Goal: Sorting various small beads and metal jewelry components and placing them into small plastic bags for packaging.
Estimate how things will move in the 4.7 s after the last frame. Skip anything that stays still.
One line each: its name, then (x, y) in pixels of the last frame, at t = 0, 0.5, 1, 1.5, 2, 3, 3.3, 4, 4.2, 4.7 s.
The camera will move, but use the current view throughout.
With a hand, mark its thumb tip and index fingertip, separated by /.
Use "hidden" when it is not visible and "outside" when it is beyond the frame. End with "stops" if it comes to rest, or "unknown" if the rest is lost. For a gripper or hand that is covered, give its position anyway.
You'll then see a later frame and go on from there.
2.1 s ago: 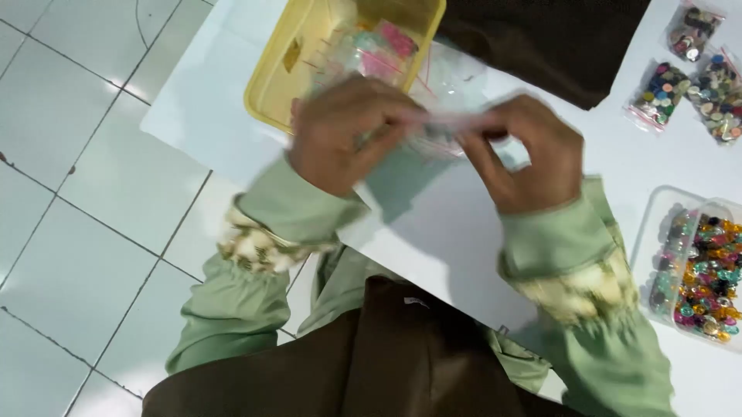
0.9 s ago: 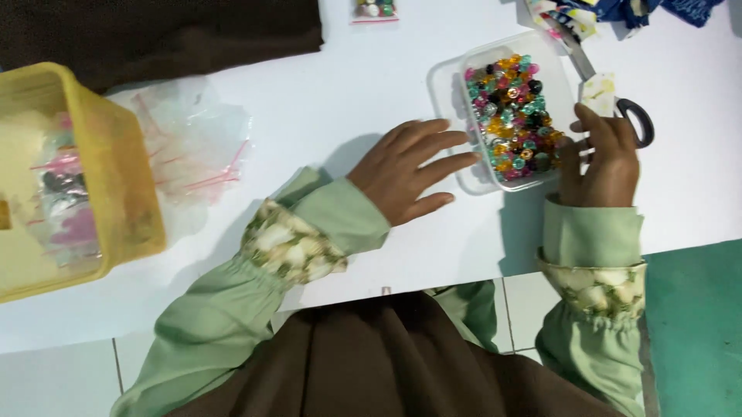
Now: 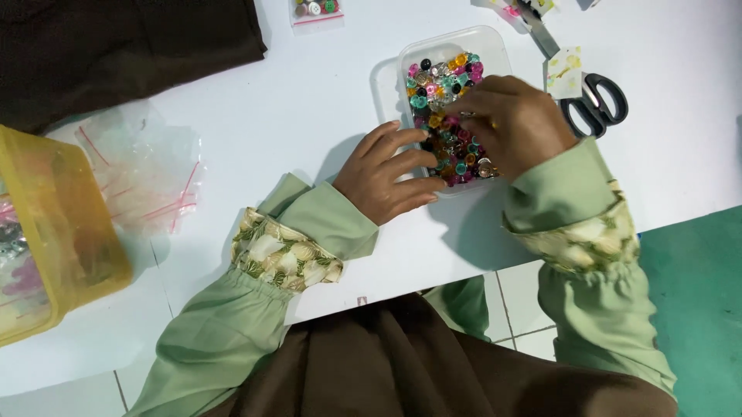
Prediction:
bunch of translucent teal beads: hidden hidden hidden hidden (451, 125) (336, 197) (341, 199) (347, 199) hidden hidden
translucent orange bead: hidden hidden hidden hidden hidden (333, 199) (331, 194) (338, 178) hidden hidden
left hand: (439, 189)/(439, 186) (432, 129)/(436, 117) (445, 172)/(447, 147) (449, 139)/(456, 119) (447, 130)/(459, 118) (332, 199)/(340, 178) (337, 205)/(339, 179) (343, 181)/(347, 174) (429, 154)/(436, 137) (412, 96)/(418, 114)
right hand: (468, 117)/(446, 109) (461, 124)/(451, 114) (475, 165)/(461, 138) (473, 125)/(473, 98) (454, 146)/(450, 138) (347, 202)/(339, 196) (355, 199)/(346, 187) (438, 153)/(432, 144) (437, 156)/(429, 146) (445, 158)/(433, 152)

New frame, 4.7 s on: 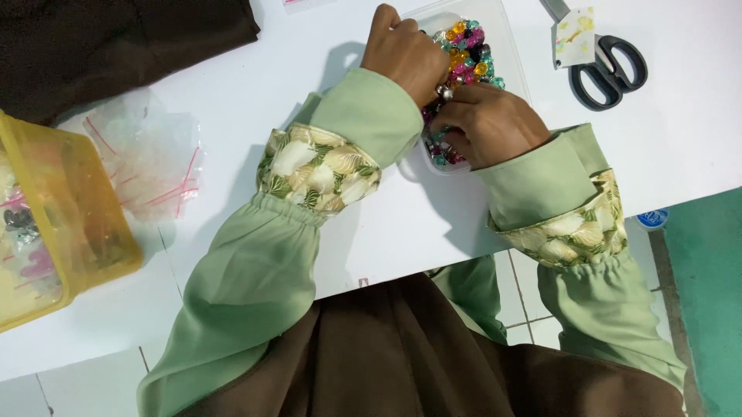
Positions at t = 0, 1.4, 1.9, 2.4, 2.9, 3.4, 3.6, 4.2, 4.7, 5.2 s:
left hand: (411, 71)/(419, 90) (443, 108)/(451, 95) (315, 171)/(318, 164) (319, 193)/(321, 151) (324, 197)/(325, 148) (444, 118)/(459, 101) (439, 111)/(455, 105) (473, 111)/(471, 97) (468, 97)/(482, 81) (484, 95)/(487, 94)
right hand: (446, 134)/(433, 129) (498, 108)/(492, 101) (345, 183)/(342, 182) (340, 179)/(325, 158) (335, 188)/(319, 173) (504, 69)/(482, 63) (509, 80)/(485, 74) (516, 81)/(501, 75) (514, 73)/(501, 63) (533, 87)/(522, 72)

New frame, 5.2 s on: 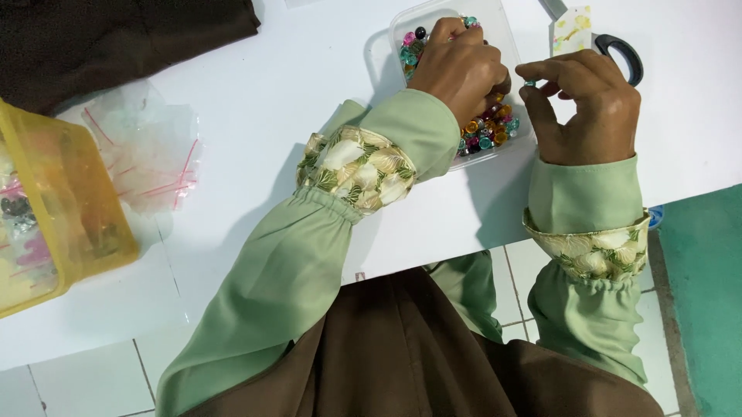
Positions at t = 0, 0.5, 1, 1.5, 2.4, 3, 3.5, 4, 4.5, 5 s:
bunch of translucent teal beads: hidden (354, 168) (354, 168) (354, 168) (352, 166) (350, 168) (345, 171) (346, 173) (342, 175) (331, 180)
left hand: (484, 94)/(487, 94) (347, 138)/(349, 126) (321, 184)/(318, 147) (329, 202)/(315, 136) (336, 184)/(321, 149) (325, 189)/(311, 156) (335, 193)/(321, 163) (326, 189)/(316, 169) (327, 191)/(318, 175) (295, 228)/(282, 196)
right hand: (534, 86)/(522, 71) (428, 135)/(411, 130) (345, 168)/(321, 142) (337, 199)/(344, 124) (347, 173)/(323, 134) (346, 176)/(325, 149) (332, 183)/(319, 158) (345, 176)/(331, 155) (347, 174)/(333, 162) (328, 202)/(315, 190)

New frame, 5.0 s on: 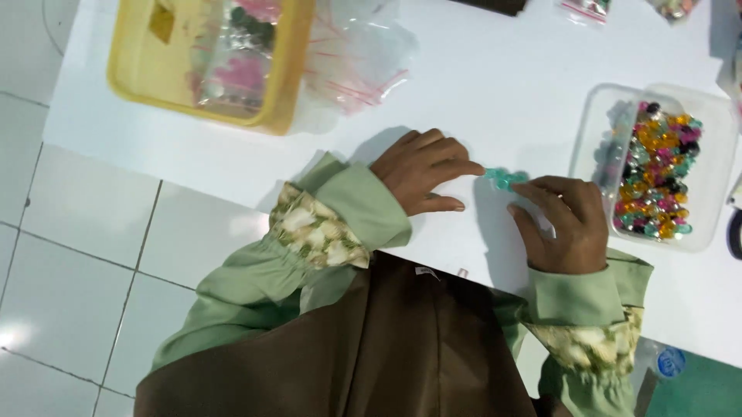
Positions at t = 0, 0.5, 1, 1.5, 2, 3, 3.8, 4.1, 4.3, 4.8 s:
small clear zip bag with red seal: hidden (347, 89) (342, 91) (395, 134) (447, 152) (459, 177) (470, 173) (482, 158) (497, 158) (496, 166)
bunch of translucent teal beads: (504, 178) (504, 178) (504, 178) (504, 178) (504, 178) (504, 178) (504, 178) (504, 178) (505, 185) (522, 181)
left hand: (463, 202)/(480, 170) (371, 138)/(338, 75) (361, 136)/(304, 59) (393, 145)/(401, 133) (457, 177)/(447, 165) (470, 215)/(489, 157) (484, 210)/(494, 163) (496, 197)/(502, 144) (508, 197)/(519, 143) (505, 201)/(521, 148)
right hand: (516, 200)/(519, 184) (368, 118)/(358, 65) (364, 79)/(358, 76) (418, 137)/(405, 132) (544, 162)/(562, 153) (484, 202)/(480, 192) (529, 205)/(544, 185) (528, 196)/(528, 167) (526, 183)/(523, 171) (554, 175)/(556, 171)

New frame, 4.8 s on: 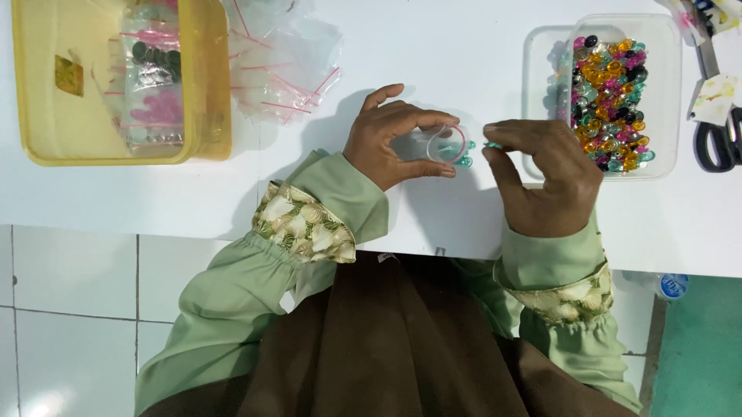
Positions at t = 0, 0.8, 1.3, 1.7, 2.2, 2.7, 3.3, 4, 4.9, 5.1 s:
small clear zip bag with red seal: (435, 144) (427, 138) (428, 140) (431, 141) (428, 135) (426, 135) (425, 139) (424, 116) (449, 49) (448, 51)
bunch of translucent teal beads: (466, 152) (460, 157) (457, 154) (449, 150) (452, 151) (414, 146) (413, 143) (412, 140) (434, 79) (436, 79)
left hand: (453, 176)/(453, 120) (451, 171)/(448, 113) (451, 173)/(449, 115) (453, 176)/(451, 114) (450, 168)/(444, 114) (449, 167)/(445, 110) (448, 173)/(445, 116) (445, 160)/(432, 81) (440, 89)/(437, 52) (444, 94)/(439, 53)
right hand: (488, 141)/(488, 137) (455, 161)/(447, 155) (477, 142)/(473, 139) (483, 135)/(480, 134) (500, 117)/(482, 108) (446, 164)/(442, 161) (468, 132)/(451, 138) (447, 113)/(449, 105) (480, 27)/(475, 28) (487, 24)/(479, 27)

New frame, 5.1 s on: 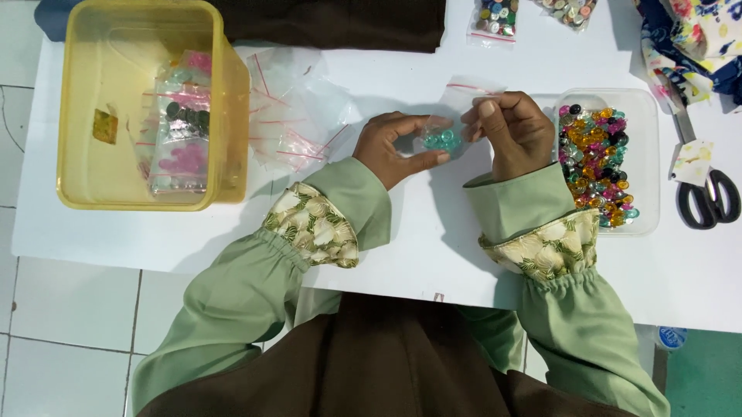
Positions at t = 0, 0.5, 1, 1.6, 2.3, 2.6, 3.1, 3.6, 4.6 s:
small clear zip bag with red seal: (452, 120) (436, 144) (441, 183) (450, 172) (439, 160) (435, 166) (363, 211) (149, 88) (179, 75)
bunch of translucent teal beads: (441, 140) (434, 159) (437, 194) (447, 190) (417, 184) (426, 176) (344, 221) (153, 79) (178, 71)
left hand: (448, 156)/(444, 121) (432, 136)/(433, 117) (437, 169)/(436, 163) (435, 167)/(420, 142) (444, 151)/(466, 143) (434, 173)/(442, 167) (360, 224)/(361, 199) (98, 102)/(135, 73) (203, 144)/(209, 107)
right hand: (486, 101)/(479, 102) (457, 127)/(456, 124) (460, 172)/(459, 169) (487, 161)/(478, 160) (464, 163)/(482, 139) (469, 163)/(470, 157) (409, 201)/(410, 195) (154, 127)/(131, 131) (206, 213)/(188, 178)

